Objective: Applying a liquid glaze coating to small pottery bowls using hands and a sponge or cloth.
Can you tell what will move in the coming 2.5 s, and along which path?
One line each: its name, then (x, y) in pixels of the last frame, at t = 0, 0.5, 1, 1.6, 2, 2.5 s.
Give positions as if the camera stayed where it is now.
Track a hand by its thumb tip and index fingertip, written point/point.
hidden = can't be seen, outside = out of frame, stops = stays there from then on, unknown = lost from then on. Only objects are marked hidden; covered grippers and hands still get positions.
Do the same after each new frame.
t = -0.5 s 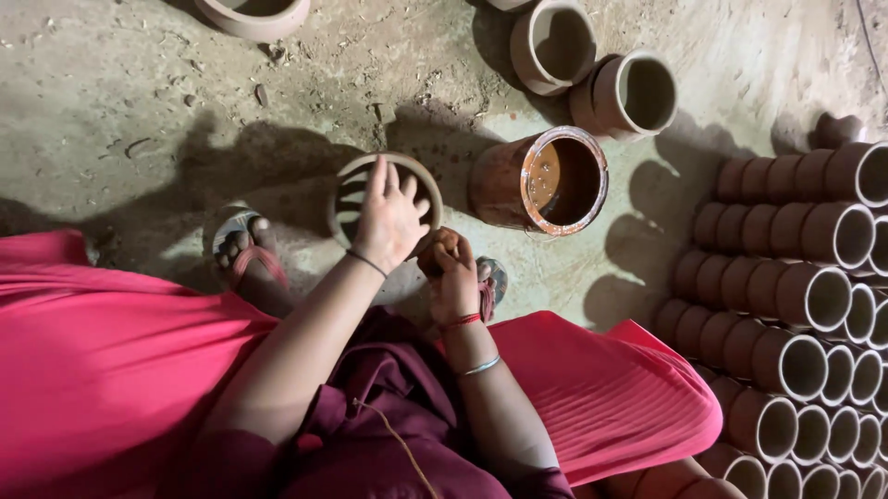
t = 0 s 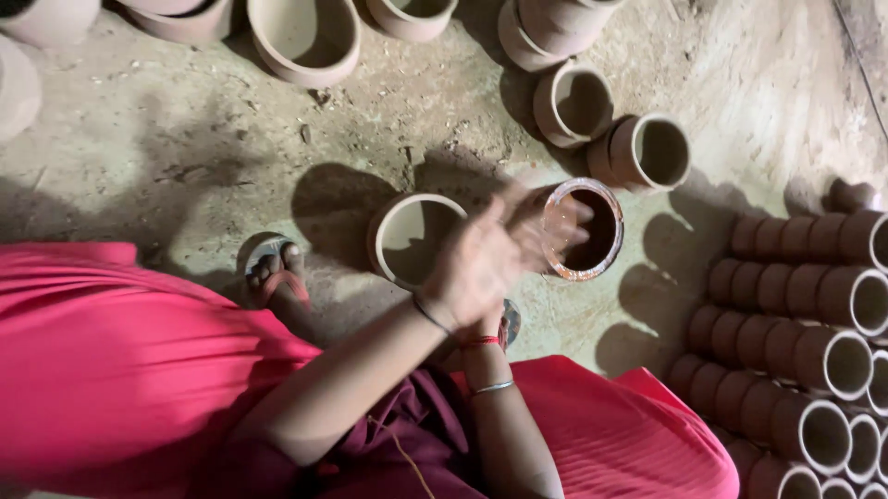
small brown glaze-soaked sponge: (467, 272) (479, 262) (465, 220) (464, 306) (421, 228) (419, 305)
right hand: (471, 272)/(478, 262) (473, 262)/(481, 254) (465, 225)/(468, 214) (460, 320)/(453, 294) (426, 245)/(401, 234) (425, 325)/(402, 303)

